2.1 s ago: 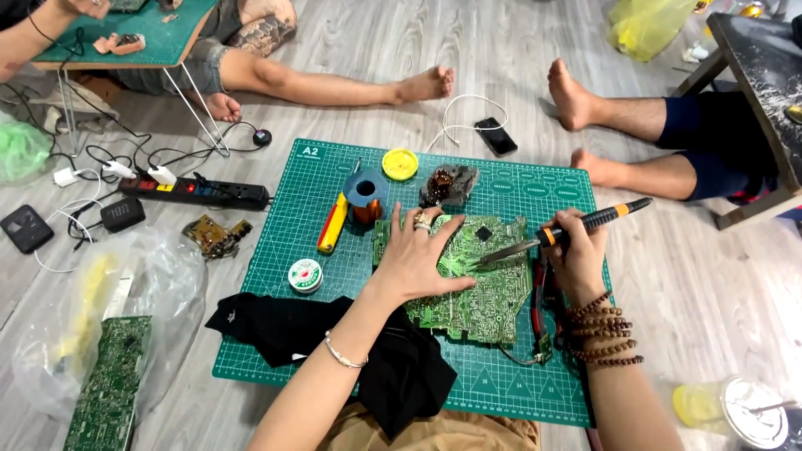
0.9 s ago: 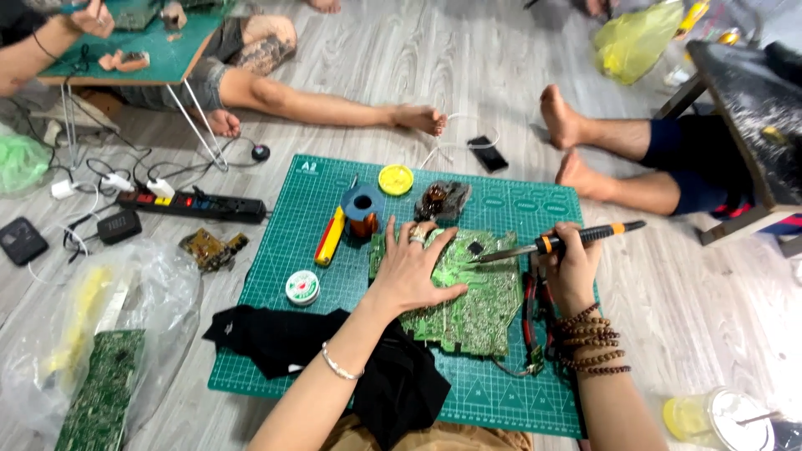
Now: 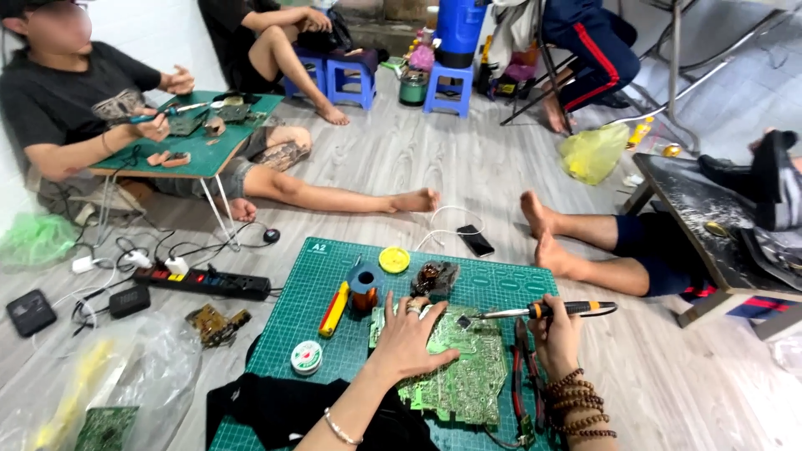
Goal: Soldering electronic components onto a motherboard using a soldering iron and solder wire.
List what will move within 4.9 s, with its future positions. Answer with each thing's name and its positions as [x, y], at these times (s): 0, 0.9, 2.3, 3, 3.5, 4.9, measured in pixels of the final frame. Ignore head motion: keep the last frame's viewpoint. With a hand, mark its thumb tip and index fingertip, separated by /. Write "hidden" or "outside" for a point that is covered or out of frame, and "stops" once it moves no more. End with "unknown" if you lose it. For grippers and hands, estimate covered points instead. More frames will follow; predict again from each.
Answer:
black and orange soldering iron: [549, 309] [553, 308] [565, 310] [561, 311] [553, 312] [550, 312]
left hand: [458, 354]/[441, 303] [461, 347]/[443, 304] [460, 344]/[441, 306] [459, 342]/[441, 306] [454, 344]/[452, 324] [436, 347]/[454, 352]
right hand: [551, 297]/[543, 306] [557, 292]/[548, 303] [578, 291]/[559, 302] [568, 292]/[553, 304] [558, 293]/[555, 307] [555, 292]/[552, 306]

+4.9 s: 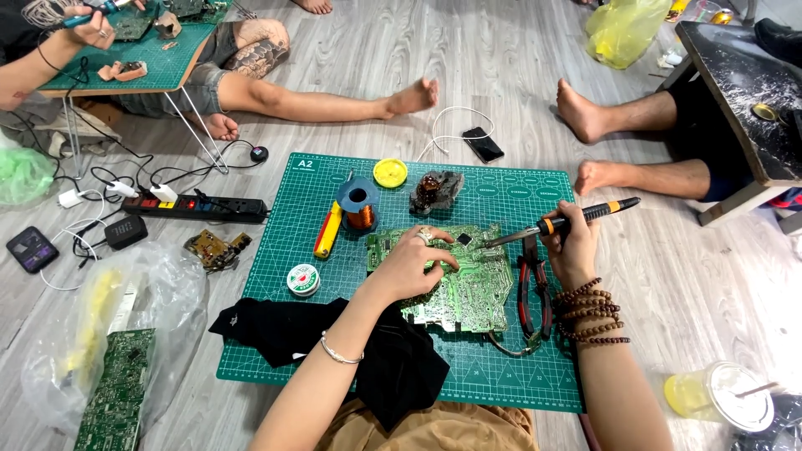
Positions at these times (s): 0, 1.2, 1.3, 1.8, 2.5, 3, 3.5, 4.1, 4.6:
black and orange soldering iron: [559, 223] [589, 212] [591, 217] [602, 211] [583, 217] [588, 218] [567, 222] [583, 218] [578, 218]
large green and brown circuit board: [444, 277] [459, 268] [475, 268] [473, 340] [453, 337] [437, 271] [435, 272] [436, 275] [436, 296]
left hand: [435, 266]/[454, 270] [436, 228]/[422, 217] [454, 242]/[438, 235] [459, 399]/[458, 350] [458, 318]/[450, 272] [430, 261]/[419, 218] [428, 259]/[413, 218] [428, 260]/[413, 223] [430, 276]/[414, 246]
right hand: [566, 202]/[562, 217] [611, 198]/[591, 201] [617, 205]/[595, 208] [620, 199]/[603, 201] [604, 201]/[581, 206] [607, 200]/[585, 206] [577, 205]/[557, 209] [601, 200]/[578, 203] [590, 199]/[576, 213]

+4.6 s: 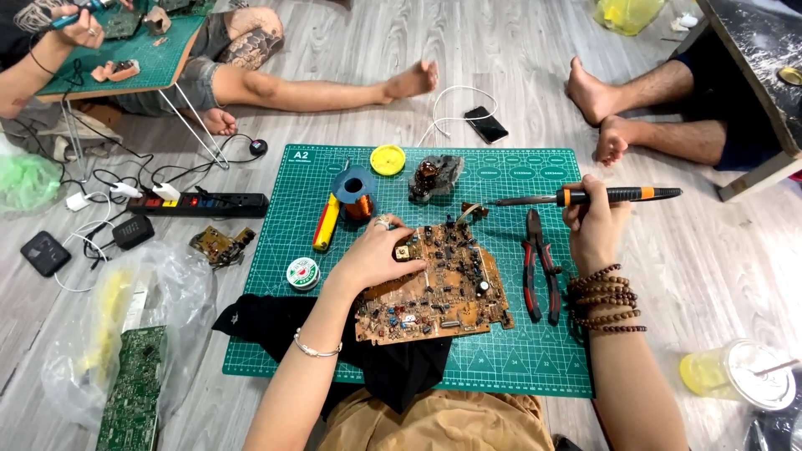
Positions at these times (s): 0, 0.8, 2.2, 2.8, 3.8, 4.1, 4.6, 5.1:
black and orange soldering iron: [579, 197] [564, 201] [570, 200] [573, 197] [557, 200] stops
left hand: [426, 263]/[410, 233] [426, 263]/[410, 234] [428, 260]/[412, 233] [466, 215]/[464, 215] [455, 219]/[452, 221] stops
right hand: [590, 176]/[577, 192] [569, 181]/[562, 197] [579, 183]/[577, 196] [581, 181]/[581, 193] [560, 183]/[560, 199] [555, 183]/[557, 201] stops

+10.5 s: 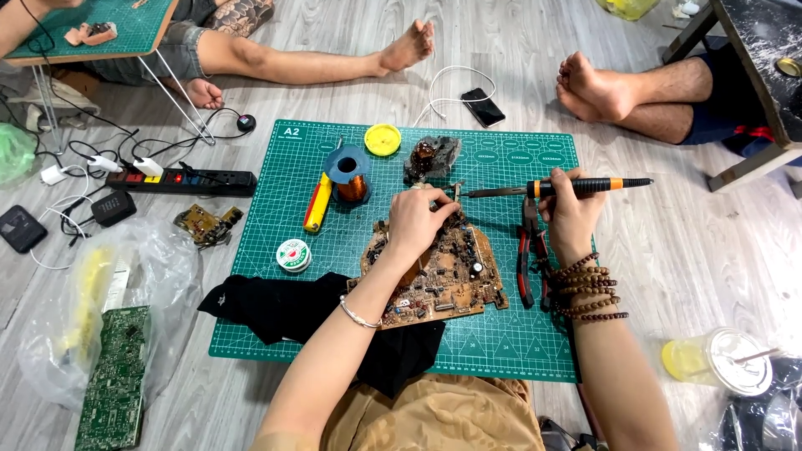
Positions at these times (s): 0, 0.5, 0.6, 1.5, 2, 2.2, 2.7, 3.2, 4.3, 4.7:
black and orange soldering iron: [554, 188] [573, 183] [574, 183] [577, 184] [576, 183] [576, 182] [575, 184] [571, 186] stops
left hand: [453, 205]/[450, 206] [455, 203]/[451, 203] [456, 202]/[452, 203] [452, 208]/[453, 190] [451, 213]/[459, 193] [451, 213]/[466, 193] [447, 216]/[459, 190] [449, 217]/[453, 203] [457, 210]/[458, 194] [455, 209]/[460, 196]
right hand: [556, 171]/[555, 187] [582, 166]/[581, 184] [583, 166]/[583, 184] [586, 166]/[586, 185] [586, 165]/[586, 183] [586, 165]/[585, 182] [585, 165]/[584, 183] [579, 166]/[579, 184] stops

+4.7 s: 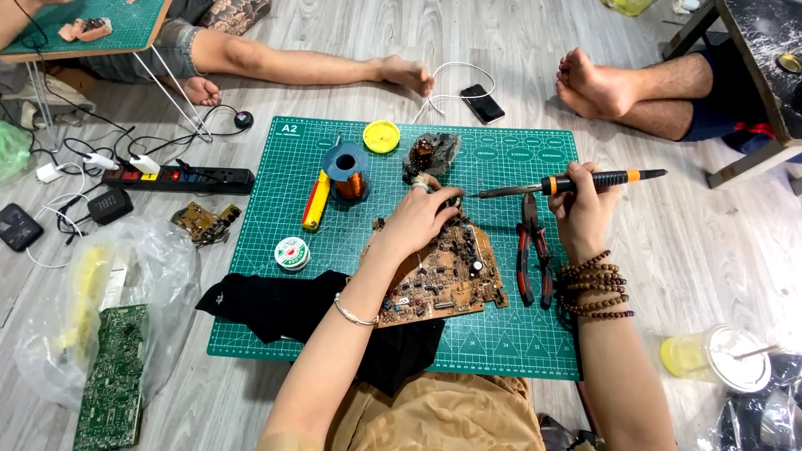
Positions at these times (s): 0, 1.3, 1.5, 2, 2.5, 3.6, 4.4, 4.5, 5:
black and orange soldering iron: [566, 183] [564, 186] [564, 186] [554, 187] [553, 188] [577, 180] [607, 178] [602, 180] [605, 186]
left hand: [455, 205]/[459, 192] [455, 206]/[462, 190] [450, 213]/[458, 199] [451, 215]/[458, 203] [451, 216]/[455, 205] [413, 205]/[408, 193] [243, 153]/[237, 165] [253, 184]/[246, 197] [273, 195]/[254, 202]
right hand: [575, 164]/[573, 181] [573, 167]/[573, 183] [571, 168]/[572, 184] [558, 170]/[559, 186] [552, 170]/[551, 187] [593, 160]/[594, 177] [626, 160]/[624, 177] [622, 163]/[616, 178] [629, 174]/[614, 191]

